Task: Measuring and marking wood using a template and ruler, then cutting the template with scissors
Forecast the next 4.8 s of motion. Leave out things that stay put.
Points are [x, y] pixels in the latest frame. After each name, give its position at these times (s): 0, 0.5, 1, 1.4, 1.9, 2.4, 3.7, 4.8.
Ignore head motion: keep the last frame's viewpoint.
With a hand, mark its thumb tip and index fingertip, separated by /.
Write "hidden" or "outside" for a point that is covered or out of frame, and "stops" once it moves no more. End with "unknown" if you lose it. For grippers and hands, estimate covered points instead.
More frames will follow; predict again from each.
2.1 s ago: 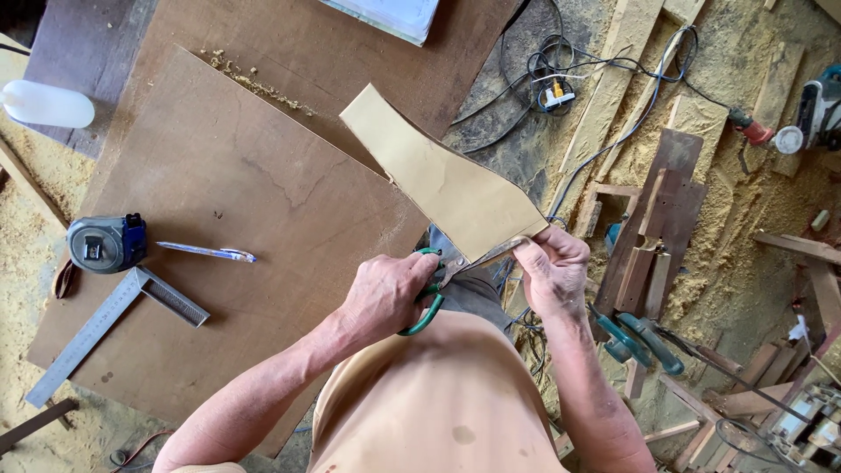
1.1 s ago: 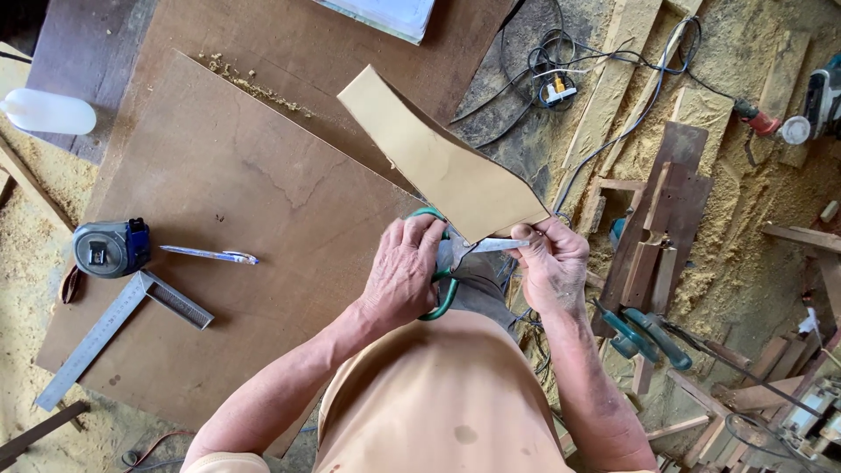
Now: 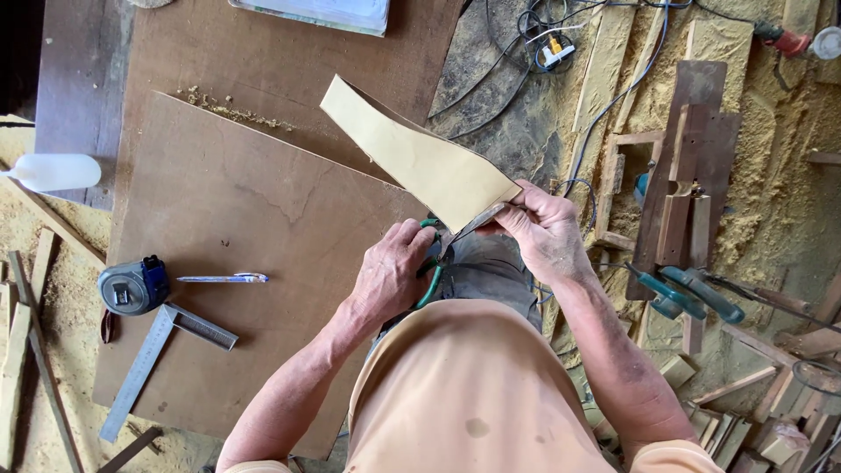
curved tan cardboard template: [420, 158] [416, 158] [407, 165] [411, 165] [411, 163] [396, 184] [398, 161] [359, 201]
green-handled scissors: [440, 250] [439, 250] [437, 251] [435, 252] [433, 252] [433, 260] [432, 252] [394, 282]
left hand: [431, 265]/[433, 241] [427, 265]/[429, 246] [427, 267]/[429, 239] [428, 267]/[428, 248] [424, 267]/[421, 253] [426, 271]/[423, 247] [426, 262]/[425, 241] [392, 280]/[387, 274]
right hand: [491, 203]/[484, 204] [488, 203]/[479, 202] [481, 203]/[474, 203] [478, 204]/[469, 203] [480, 200]/[472, 202] [476, 206]/[473, 208] [480, 198]/[477, 196] [432, 223]/[427, 224]

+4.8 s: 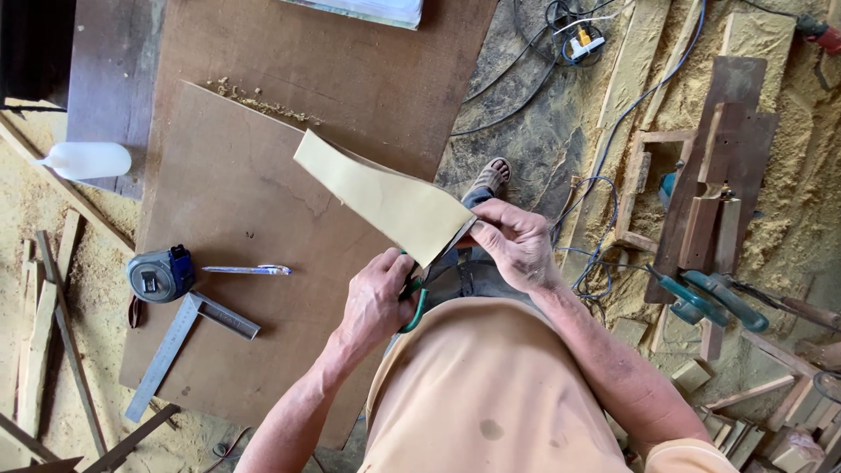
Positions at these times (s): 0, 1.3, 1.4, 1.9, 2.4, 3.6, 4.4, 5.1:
curved tan cardboard template: [388, 200] [374, 215] [369, 217] [317, 177] [317, 177] [304, 341] [247, 438] [247, 408]
green-handled scissors: [420, 282] [407, 289] [409, 290] [376, 326] [232, 126] [270, 78] [270, 78] hidden
left hand: [417, 280]/[412, 273] [401, 299]/[398, 285] [399, 306]/[391, 298] [384, 343]/[372, 333] [259, 126]/[250, 144] [360, 392]/[361, 396] [179, 438]/[175, 430] [91, 404]/[48, 401]
right hand: [462, 225]/[457, 225] [439, 225]/[436, 233] [451, 227]/[446, 234] [368, 35]/[400, 16] [340, 160]/[344, 125] [285, 375]/[253, 305] [284, 448]/[275, 427] [277, 422]/[277, 413]

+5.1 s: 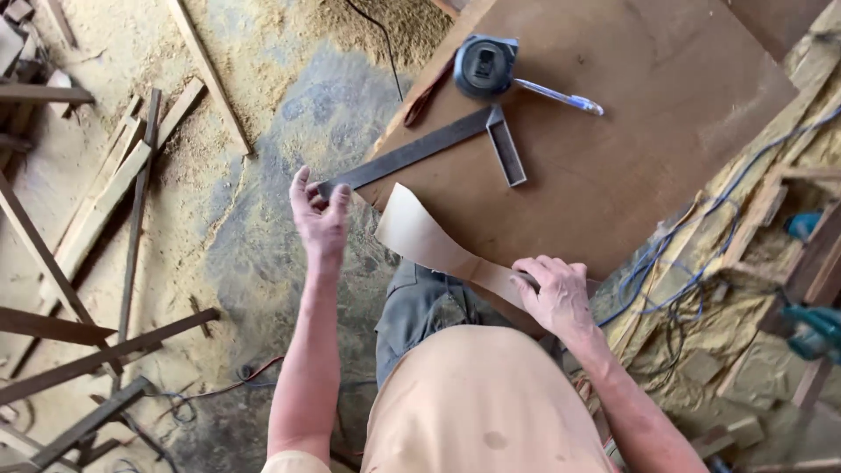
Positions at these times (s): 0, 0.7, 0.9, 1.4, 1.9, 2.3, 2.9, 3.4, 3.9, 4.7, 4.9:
curved tan cardboard template: [463, 263] [467, 252] [489, 220] [499, 228] [512, 243] [514, 241] [505, 239] [459, 244] [444, 232] [487, 277] [487, 284]
left hand: [344, 190]/[299, 172] [415, 228]/[415, 201] [418, 206]/[410, 209] [456, 271]/[492, 238] [480, 262]/[511, 238] [479, 254]/[504, 232] [458, 245]/[492, 228] [416, 249]/[447, 234] [416, 220]/[425, 220] [488, 238]/[492, 232] [491, 245]/[497, 239]
right hand: [512, 279]/[513, 270] [501, 268]/[503, 258] [517, 267]/[519, 264] [505, 227]/[520, 216] [553, 258]/[560, 254] [564, 266]/[587, 266] [560, 272]/[568, 263] [499, 279]/[512, 268] [473, 262]/[478, 258] [529, 319]/[548, 339] [527, 328]/[541, 341]

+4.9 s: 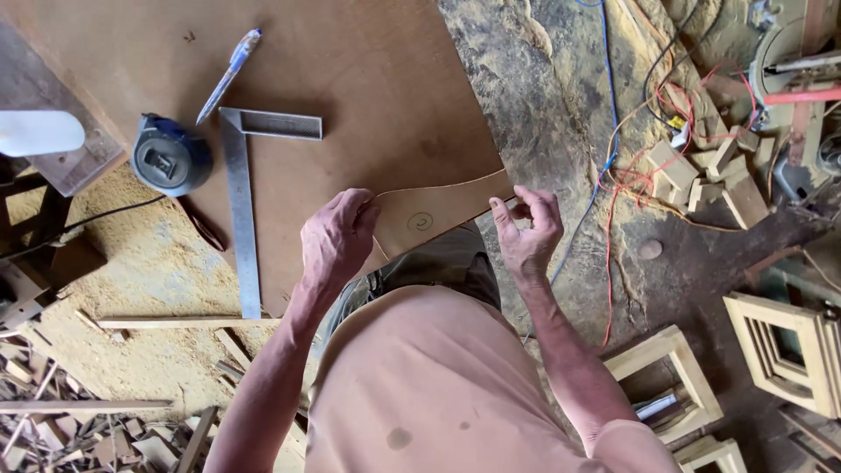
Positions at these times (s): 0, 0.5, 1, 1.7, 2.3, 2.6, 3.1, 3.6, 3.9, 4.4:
metal try square: [239, 184] [239, 184] [239, 184] [239, 184] [239, 184] [239, 184] [248, 186] [401, 155] [441, 141] [436, 140]
left hand: [377, 208]/[371, 201] [377, 206]/[373, 196] [378, 208]/[373, 200] [379, 209]/[372, 200] [376, 239]/[385, 222] [362, 251]/[376, 226] [260, 271]/[238, 250] [353, 229]/[350, 203] [377, 198]/[385, 173] [364, 196]/[377, 175]
right hand: [493, 198]/[515, 188] [496, 199]/[517, 190] [498, 201]/[518, 192] [496, 198]/[495, 196] [436, 225]/[457, 205] [402, 244]/[448, 207] [406, 243]/[418, 209] [403, 244]/[401, 214] [402, 243]/[407, 212] [405, 246]/[415, 211]

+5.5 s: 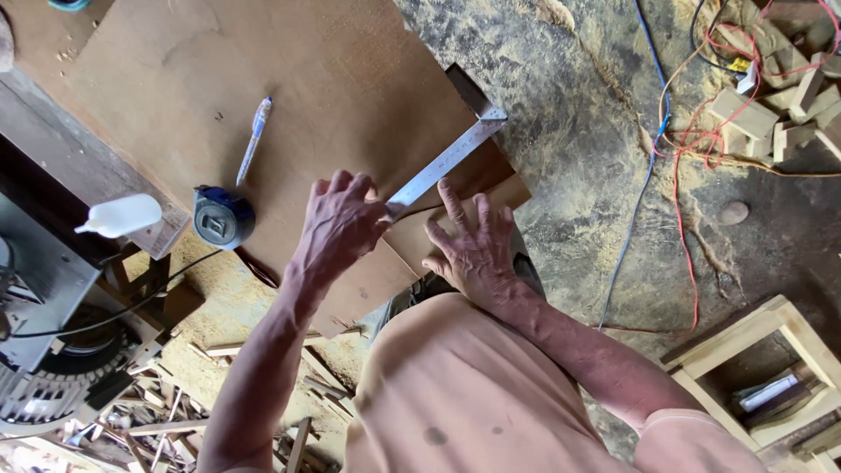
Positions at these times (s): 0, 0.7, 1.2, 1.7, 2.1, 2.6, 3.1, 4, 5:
metal try square: [451, 158] [425, 178] stops
left hand: [383, 230]/[382, 219] [461, 164]/[479, 86] [469, 154]/[491, 94] [470, 151]/[488, 95] [474, 150]/[487, 93] [477, 151]/[489, 95] [475, 151]/[487, 93] [452, 165]/[496, 92] [454, 173]/[494, 89]
right hand: [427, 258]/[431, 224] [424, 266]/[430, 223] [401, 264]/[404, 227] [401, 267]/[406, 225] [401, 268]/[404, 224] [402, 267]/[398, 225] [398, 268]/[401, 208] [399, 265]/[397, 213] [399, 268]/[394, 213]

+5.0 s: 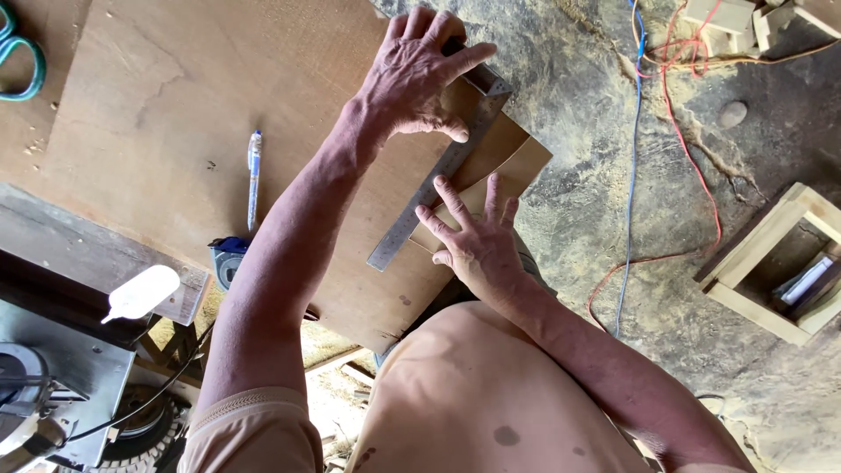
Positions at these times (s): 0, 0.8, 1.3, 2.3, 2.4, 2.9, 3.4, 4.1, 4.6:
metal try square: [449, 160] [475, 138] [475, 138] [475, 138] [475, 138] [456, 118] [408, 56] [438, 18] [436, 19]
blue and white pen: [254, 180] [282, 129] [479, 167] [359, 138] [338, 143] [333, 162] stops
left hand: [472, 150]/[495, 48] [304, 150]/[304, 133] [479, 172]/[501, 153] [382, 135]/[371, 126] [360, 155]/[340, 134] [440, 37]/[461, 43] [305, 40]/outside outside outside
right hand: [438, 263]/[420, 209] [437, 257]/[420, 210] [437, 260]/[425, 211] [440, 259]/[423, 207] [441, 257]/[425, 207] [434, 269]/[421, 193] [437, 259]/[448, 194] stops

